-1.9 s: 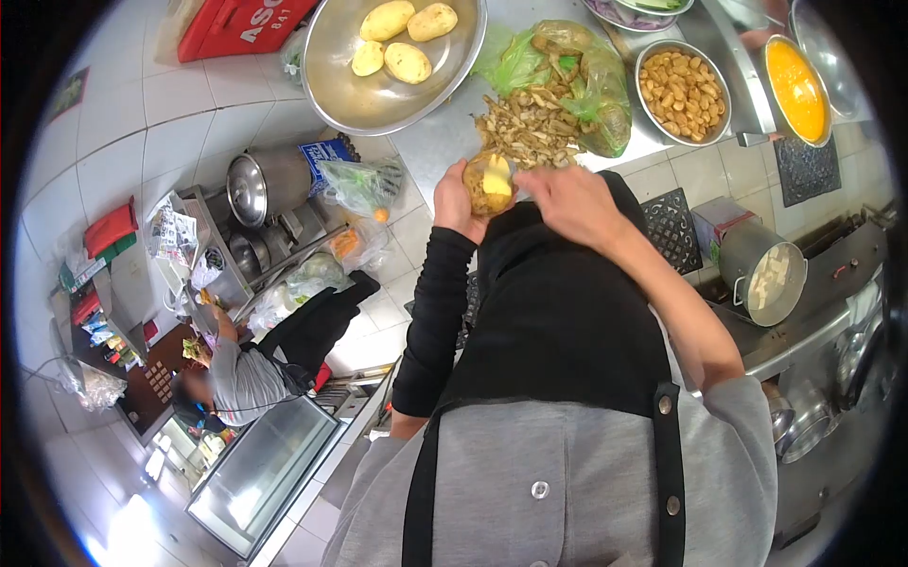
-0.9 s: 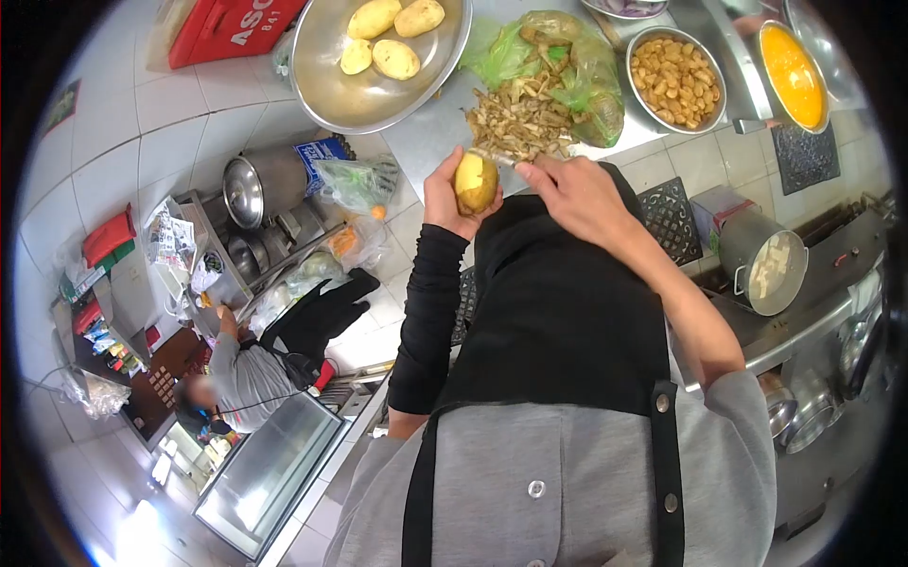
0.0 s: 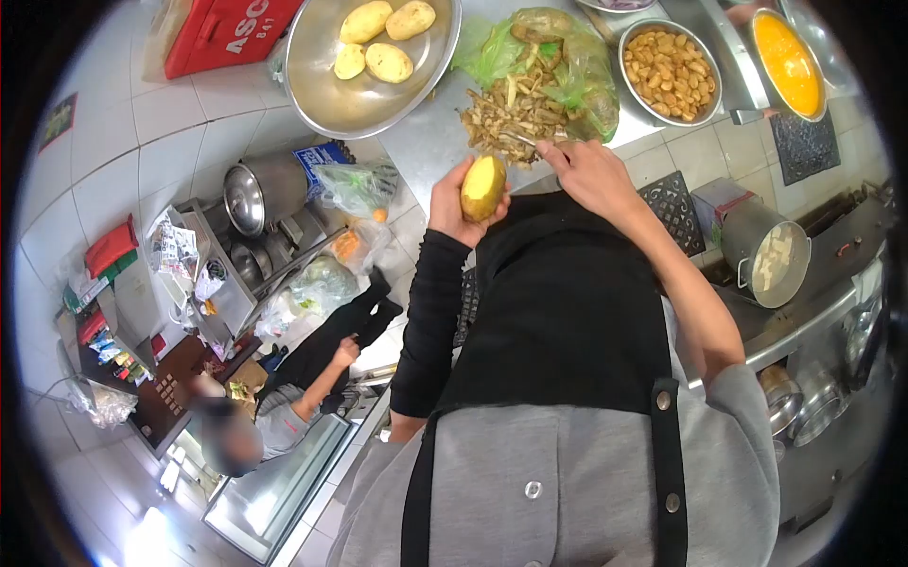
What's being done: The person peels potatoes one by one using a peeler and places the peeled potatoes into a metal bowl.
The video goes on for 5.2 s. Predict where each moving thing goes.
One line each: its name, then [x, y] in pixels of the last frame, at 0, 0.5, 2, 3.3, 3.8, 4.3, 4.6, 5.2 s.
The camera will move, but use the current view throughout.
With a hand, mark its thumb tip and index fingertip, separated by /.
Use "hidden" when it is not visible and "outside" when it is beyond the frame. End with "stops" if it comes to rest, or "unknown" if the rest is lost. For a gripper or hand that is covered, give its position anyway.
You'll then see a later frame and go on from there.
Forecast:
black-handled vegetable peeler: [543, 147] [511, 182] [545, 160] [532, 179] [521, 183] [522, 172] [554, 147] [547, 152]
right hand: [543, 145]/[564, 167] [515, 180]/[537, 188] [550, 162]/[567, 171] [534, 185]/[547, 188] [525, 187]/[548, 198] [523, 175]/[543, 184] [555, 149]/[575, 163] [549, 152]/[573, 173]

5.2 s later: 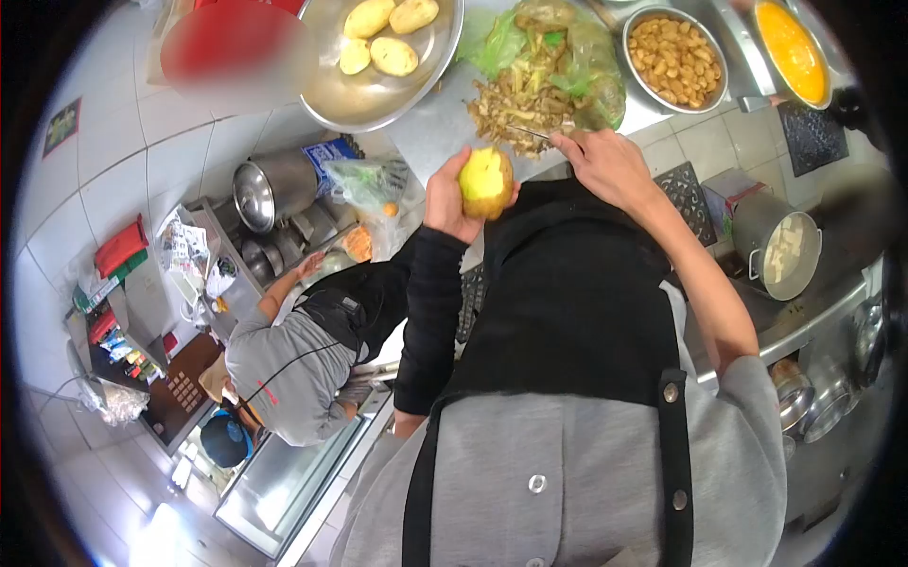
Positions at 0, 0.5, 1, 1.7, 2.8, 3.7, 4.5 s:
yellow potato: [487, 183] [491, 183] [496, 186] [485, 182] [494, 176] [508, 166] [502, 169]
black-handled vegetable peeler: [555, 140] [553, 137] [561, 141] [550, 147] [556, 144] [537, 144] [529, 156]
left hand: [460, 145]/[498, 154] [469, 154]/[500, 163] [468, 152]/[505, 160] [465, 150]/[502, 159] [476, 141]/[507, 152] [471, 146]/[515, 142] [528, 187]/[524, 158]
right hand: [557, 140]/[581, 161] [551, 138]/[575, 157] [559, 138]/[586, 154] [549, 144]/[572, 168] [554, 138]/[571, 154] [538, 147]/[546, 160] [532, 159]/[551, 173]

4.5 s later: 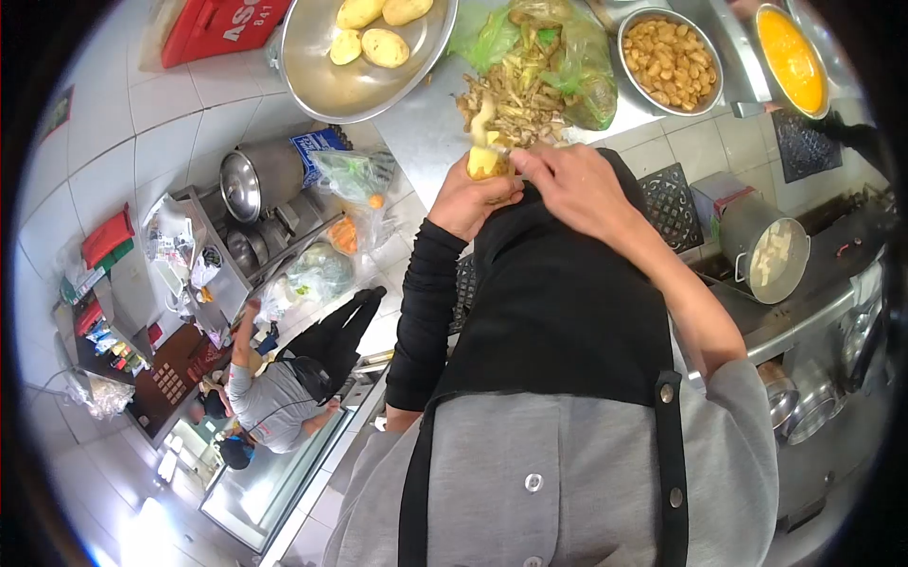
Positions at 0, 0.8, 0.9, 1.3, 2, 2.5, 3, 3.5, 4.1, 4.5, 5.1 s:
yellow potato: [488, 164] [484, 169] [481, 175] [492, 147] [456, 146] [474, 165] [468, 175] [464, 176] [483, 178] [489, 168] [475, 179]
black-handled vegetable peeler: [516, 153] [543, 125] [543, 130] [534, 150] [528, 125] [508, 144] [516, 140] [530, 134] [528, 144] [520, 144] [540, 141]
left hand: [514, 183]/[511, 155] [498, 156]/[491, 137] [492, 148]/[486, 141] [513, 134]/[511, 117] [486, 167]/[470, 114] [489, 186]/[492, 150] [486, 198]/[490, 163] [487, 198]/[482, 165] [496, 193]/[482, 152] [516, 195]/[480, 153] [497, 201]/[468, 169]
right hand: [519, 155]/[537, 170] [538, 120]/[545, 134] [539, 125]/[560, 157] [528, 123]/[555, 173] [525, 132]/[537, 137] [510, 146]/[532, 152] [515, 142]/[543, 152] [515, 130]/[547, 139] [525, 144]/[545, 166] [518, 145]/[542, 157] [536, 145]/[559, 155]

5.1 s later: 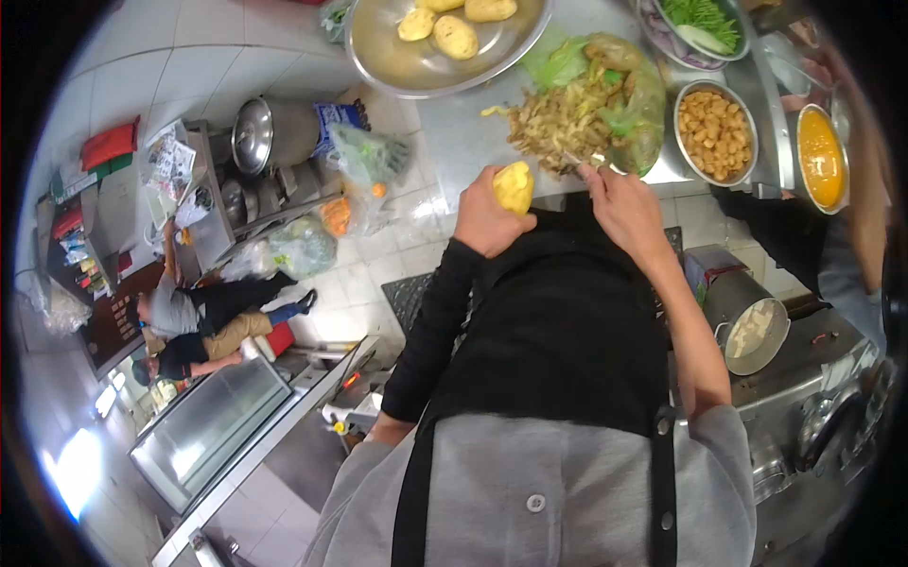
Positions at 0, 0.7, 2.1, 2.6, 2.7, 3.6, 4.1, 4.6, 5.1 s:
yellow potato: [514, 189] [524, 172] [664, 155] [619, 153] [603, 156] [483, 168] [484, 166] [490, 170] [503, 170]
black-handled vegetable peeler: [586, 170] [575, 162] [718, 163] [681, 163] [656, 168] [562, 182] [522, 157] [573, 156] hidden
left hand: [530, 215]/[509, 177] [537, 193]/[518, 149] [687, 186]/[664, 162] [648, 181]/[620, 154] [631, 179]/[598, 151] [507, 185]/[490, 157] [513, 193]/[494, 155] [508, 203]/[494, 160] [526, 194]/[497, 156]
right hand: [583, 173]/[598, 189] [574, 168]/[593, 193] [720, 186]/[716, 177] [690, 168]/[690, 187] [667, 177]/[668, 191] [561, 185]/[569, 208] [524, 164]/[542, 180] [569, 158]/[579, 174] [293, 448]/[303, 414]

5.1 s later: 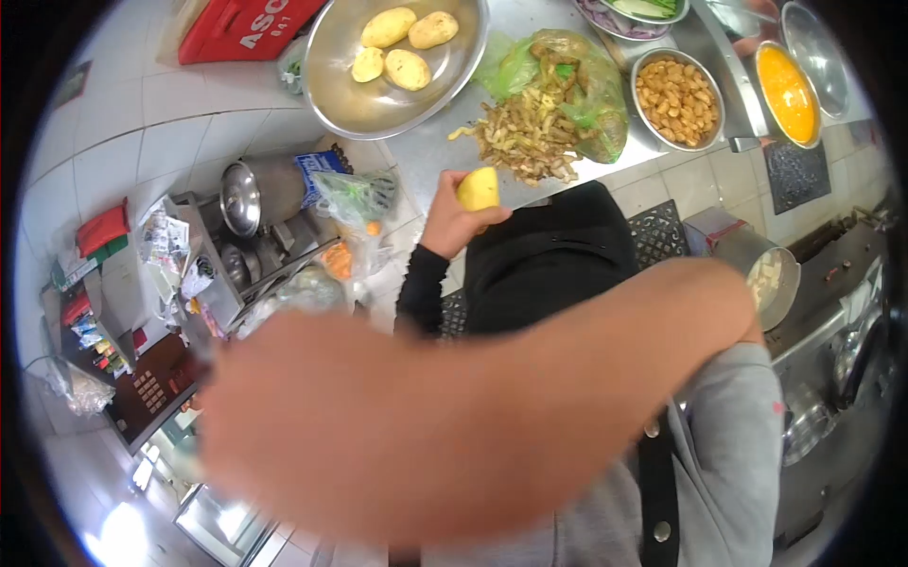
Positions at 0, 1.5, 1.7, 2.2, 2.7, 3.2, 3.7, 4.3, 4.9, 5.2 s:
black-handled vegetable peeler: hidden [497, 188] [544, 160] [559, 153] [537, 157] [496, 195] [527, 181] [519, 181] [517, 196] [552, 172]
left hand: [505, 209]/[470, 178] [508, 197]/[499, 179] [505, 212]/[499, 191] [514, 191]/[510, 179] [500, 207]/[492, 177] [507, 213]/[474, 193] [511, 220]/[490, 201] [510, 215]/[494, 176] [513, 223]/[504, 208] [500, 236]/[495, 212]
right hand: [316, 487]/[320, 456] [500, 190]/[527, 197] [541, 157]/[567, 179] [561, 152]/[576, 174] [537, 153]/[554, 174] [500, 192]/[530, 201] [528, 181]/[550, 189] [519, 183]/[539, 197] [519, 199]/[543, 210] [554, 172]/[571, 189]

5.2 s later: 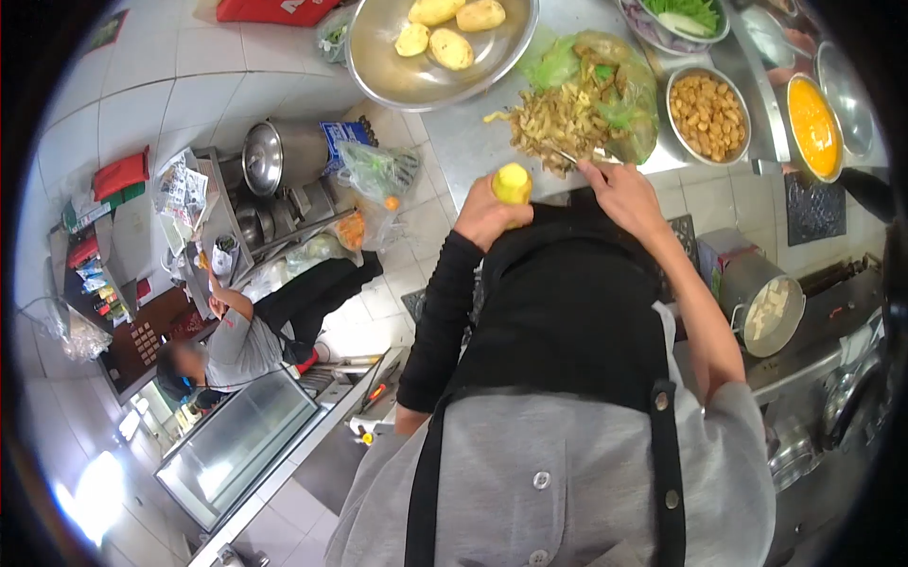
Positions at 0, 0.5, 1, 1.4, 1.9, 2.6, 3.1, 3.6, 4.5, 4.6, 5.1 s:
black-handled vegetable peeler: [582, 164] [567, 168] [581, 167] [571, 173] [584, 165] [556, 176] [563, 173] [568, 171] [571, 176] [557, 178] [577, 167]
left hand: [524, 218]/[522, 195] [539, 203]/[532, 168] [544, 203]/[544, 178] [551, 200]/[540, 170] [544, 207]/[539, 178] [558, 208]/[529, 163] [536, 207]/[525, 185] [534, 217]/[540, 189] [529, 214]/[516, 180] [532, 212]/[520, 179] [521, 208]/[512, 171]
right hand: [584, 164]/[597, 184] [567, 168]/[578, 182] [585, 166]/[597, 188] [573, 170]/[584, 189] [583, 164]/[598, 180] [557, 177]/[571, 195] [566, 176]/[581, 194] [570, 170]/[587, 188] [569, 176]/[580, 192] [560, 178]/[572, 192] [575, 168]/[586, 185]

